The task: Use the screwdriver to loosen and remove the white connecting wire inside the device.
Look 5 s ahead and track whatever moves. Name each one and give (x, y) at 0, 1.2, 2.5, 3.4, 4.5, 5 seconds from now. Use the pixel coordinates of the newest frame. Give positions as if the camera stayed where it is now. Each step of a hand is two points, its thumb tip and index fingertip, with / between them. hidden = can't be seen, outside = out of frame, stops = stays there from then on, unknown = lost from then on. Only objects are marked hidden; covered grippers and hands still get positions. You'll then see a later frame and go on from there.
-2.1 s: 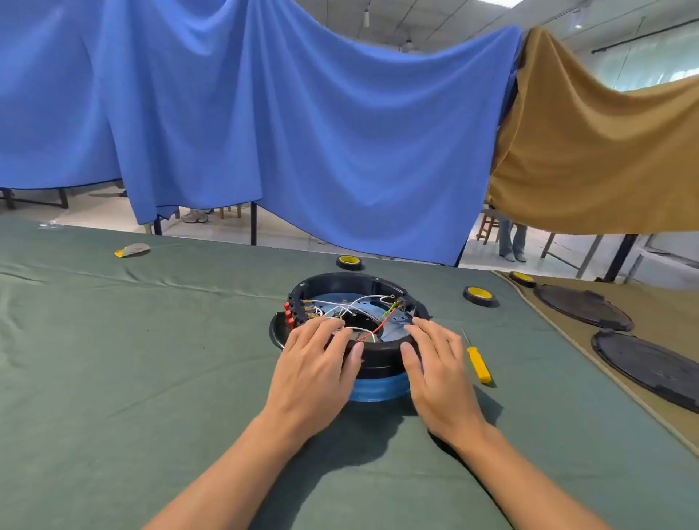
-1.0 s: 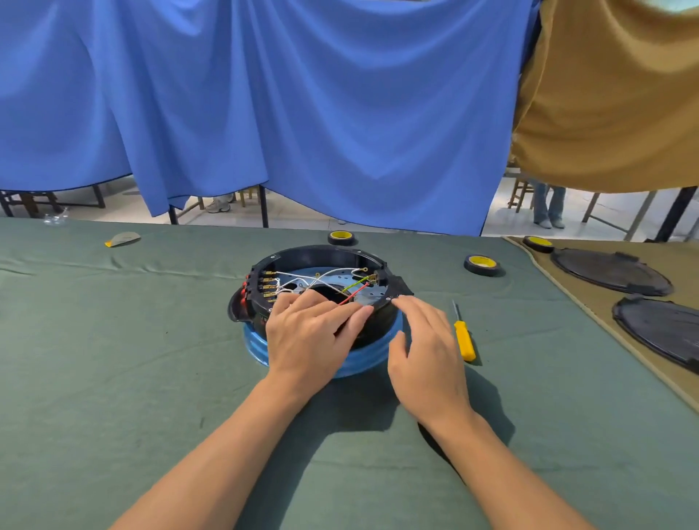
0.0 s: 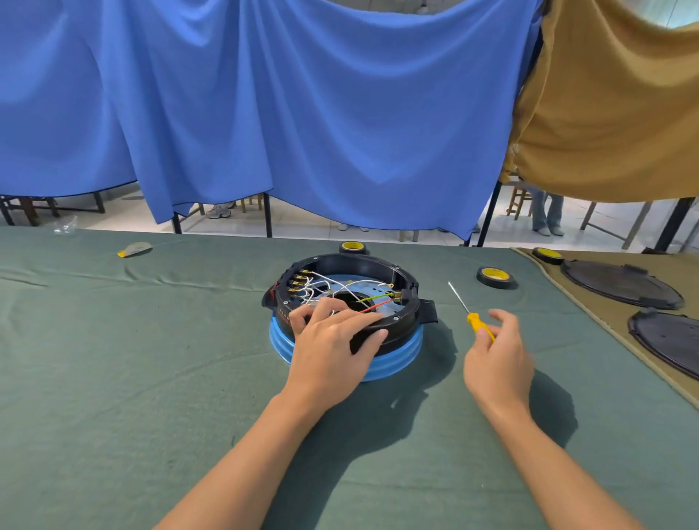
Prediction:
round black and blue appliance: (346, 314) (365, 314) (367, 323) (362, 326) stops
yellow-handled screwdriver: (473, 317) (457, 312) (466, 318) (456, 293) (442, 265) (434, 273)
left hand: (383, 328)/(382, 317) (402, 324)/(398, 313) (415, 314)/(413, 317) (421, 320)/(418, 306) (416, 313)/(410, 303) (416, 312)/(407, 314)
right hand: (487, 330)/(491, 310) (454, 325)/(458, 301) (451, 327)/(448, 322) (458, 291)/(449, 299) (440, 253)/(447, 262) (429, 257)/(440, 268)

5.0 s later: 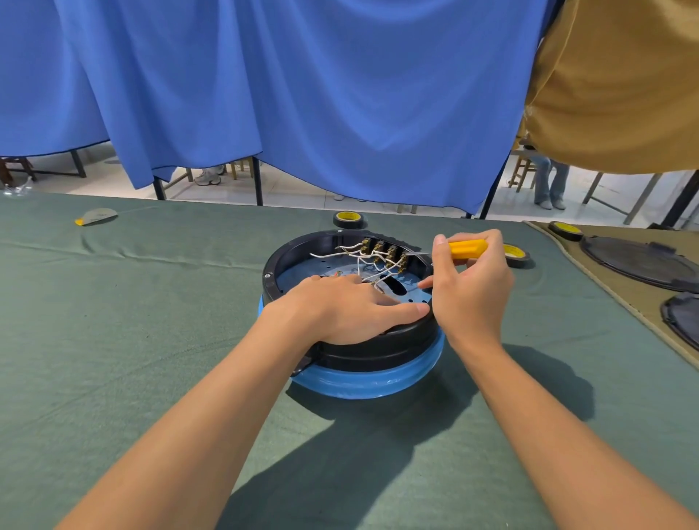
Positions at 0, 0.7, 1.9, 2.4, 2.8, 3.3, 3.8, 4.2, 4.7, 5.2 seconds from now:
yellow-handled screwdriver: (448, 251) (453, 222) (456, 230) (459, 250) (458, 246) (463, 253) (483, 271) (465, 295) (525, 291) (561, 267)
long white wire with brass terminal: (380, 274) (380, 274) (380, 274) (380, 274) (380, 274) (380, 274) (380, 274) (372, 282) (382, 260) (474, 221)
left hand: (425, 301)/(411, 300) (425, 301)/(402, 301) (427, 301)/(409, 302) (427, 301)/(409, 299) (427, 301)/(412, 300) (426, 301)/(411, 301) (425, 294)/(386, 329) (368, 276)/(372, 268) (363, 258)/(373, 267) (482, 183)/(490, 187)
right hand: (443, 231)/(456, 245) (453, 209)/(466, 211) (466, 211)/(477, 223) (474, 231)/(486, 243) (463, 225)/(477, 239) (474, 242)/(488, 242) (487, 263)/(495, 270) (459, 304)/(473, 297) (524, 289)/(520, 278) (522, 254)/(528, 254)

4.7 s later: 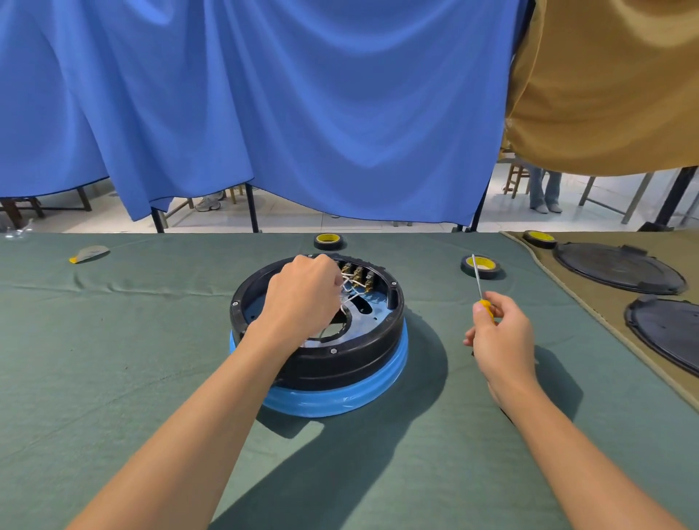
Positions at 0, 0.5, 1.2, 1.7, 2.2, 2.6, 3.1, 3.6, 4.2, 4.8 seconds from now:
yellow-handled screwdriver: (484, 304) (505, 282) (514, 286) (530, 300) (510, 316) (497, 298) (409, 284) (391, 257) (382, 258) (385, 252)
long white wire with brass terminal: (344, 283) (419, 244) (465, 277) (502, 296) (492, 312) (483, 302) (480, 311) stops
left hand: (326, 282)/(336, 290) (422, 209)/(430, 212) (449, 254)/(448, 256) (428, 294)/(409, 289) (419, 323)/(406, 288) (400, 336)/(399, 284) (394, 305)/(383, 285) (375, 323)/(370, 292) (370, 333)/(359, 306) (371, 334)/(359, 306)
right hand: (482, 302)/(479, 292) (469, 270)/(474, 271) (467, 288)/(470, 284) (502, 306)/(505, 306) (512, 315)/(504, 321) (483, 297)/(486, 288) (396, 284)/(401, 290) (381, 258)/(398, 247) (374, 259)/(379, 253) (380, 247)/(394, 250)

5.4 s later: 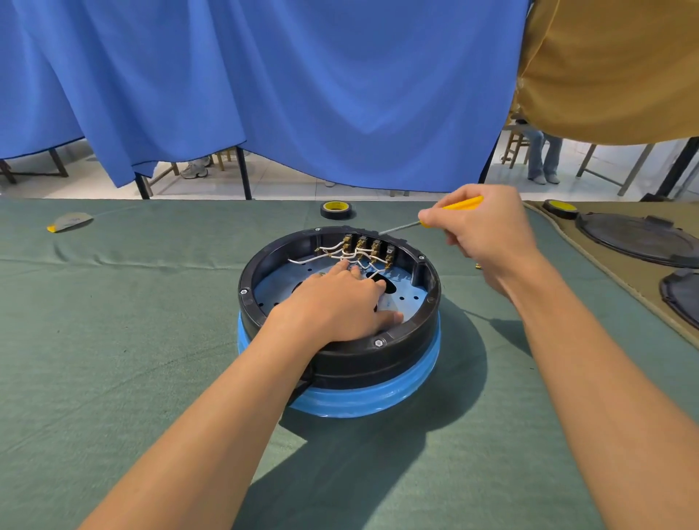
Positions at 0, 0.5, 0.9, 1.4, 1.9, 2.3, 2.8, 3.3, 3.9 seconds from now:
yellow-handled screwdriver: (431, 217) (432, 229) (424, 231) (429, 230) (423, 229) (426, 230) (428, 229) (423, 228) (427, 221)
right hand: (418, 216)/(432, 220) (430, 215)/(438, 235) (420, 215)/(431, 236) (429, 214)/(438, 236) (419, 217)/(432, 234) (428, 213)/(441, 236) (427, 219)/(440, 229) (424, 212)/(436, 234) (426, 213)/(443, 217)

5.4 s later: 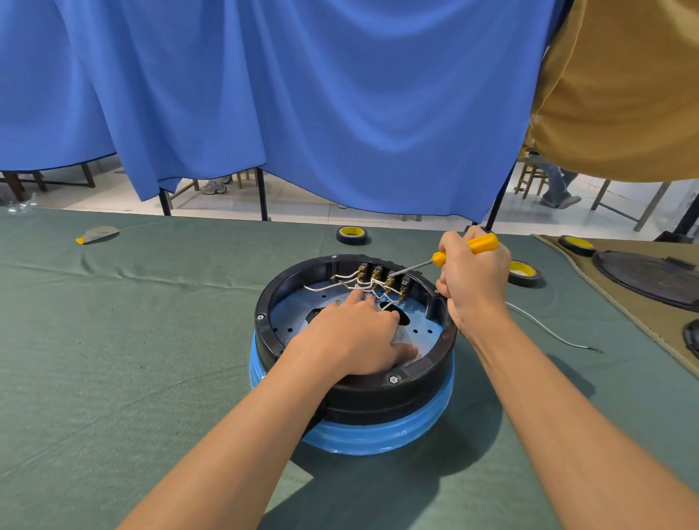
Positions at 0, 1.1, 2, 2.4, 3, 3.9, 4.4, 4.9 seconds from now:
yellow-handled screwdriver: (442, 258) (425, 248) (445, 248) (512, 285) (561, 241) (520, 260) (570, 304) (544, 317)
short bent white wire with two brass terminals: hidden (382, 283) (371, 292) (366, 294) (395, 249) (452, 273) (512, 321) (510, 325)
left hand: (413, 346)/(391, 317) (413, 347)/(392, 314) (416, 347)/(395, 312) (411, 339)/(376, 304) (444, 276)/(423, 276) (445, 298)/(460, 306) (465, 327)/(452, 293) (465, 325)/(452, 295)
right hand: (441, 246)/(457, 260) (424, 241)/(442, 245) (442, 240)/(459, 255) (509, 273)/(515, 295) (558, 218)/(565, 248) (468, 266)/(463, 257) (529, 322)/(537, 321) (541, 327)/(550, 328)

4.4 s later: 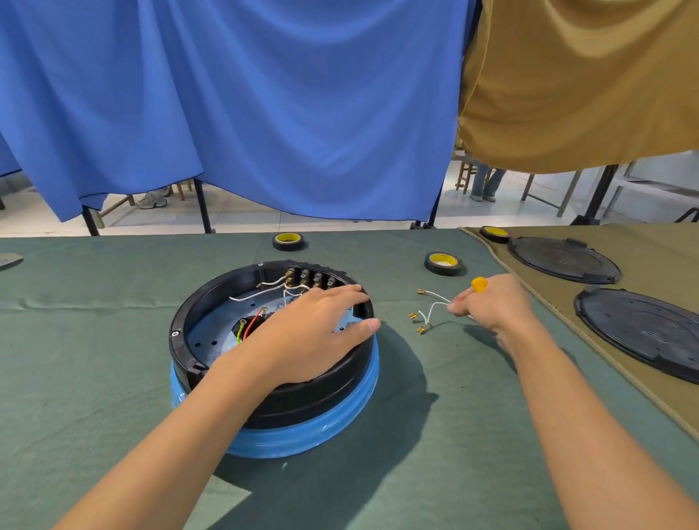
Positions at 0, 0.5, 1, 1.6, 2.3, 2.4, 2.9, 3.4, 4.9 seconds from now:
round black and blue appliance: (274, 358) (274, 358) (272, 357) (278, 364) (286, 369) (286, 369) (298, 389) (302, 383) (308, 388)
yellow-handled screwdriver: (478, 287) (460, 302) (459, 302) (381, 296) (353, 248) (346, 268) (334, 257) stops
left hand: (377, 319)/(371, 289) (377, 317)/(371, 290) (376, 318)/(370, 289) (319, 275)/(301, 268) (275, 288)/(261, 266) (274, 287)/(258, 264) (268, 281)/(261, 275) (269, 283)/(271, 285) (277, 280)/(300, 279)
right hand: (447, 308)/(454, 306) (458, 311)/(466, 311) (457, 310)/(465, 310) (346, 316)/(378, 325) (310, 239)/(314, 251) (301, 231)/(298, 241) (334, 204)/(325, 262) (328, 244)/(329, 267) (333, 249)/(341, 268)

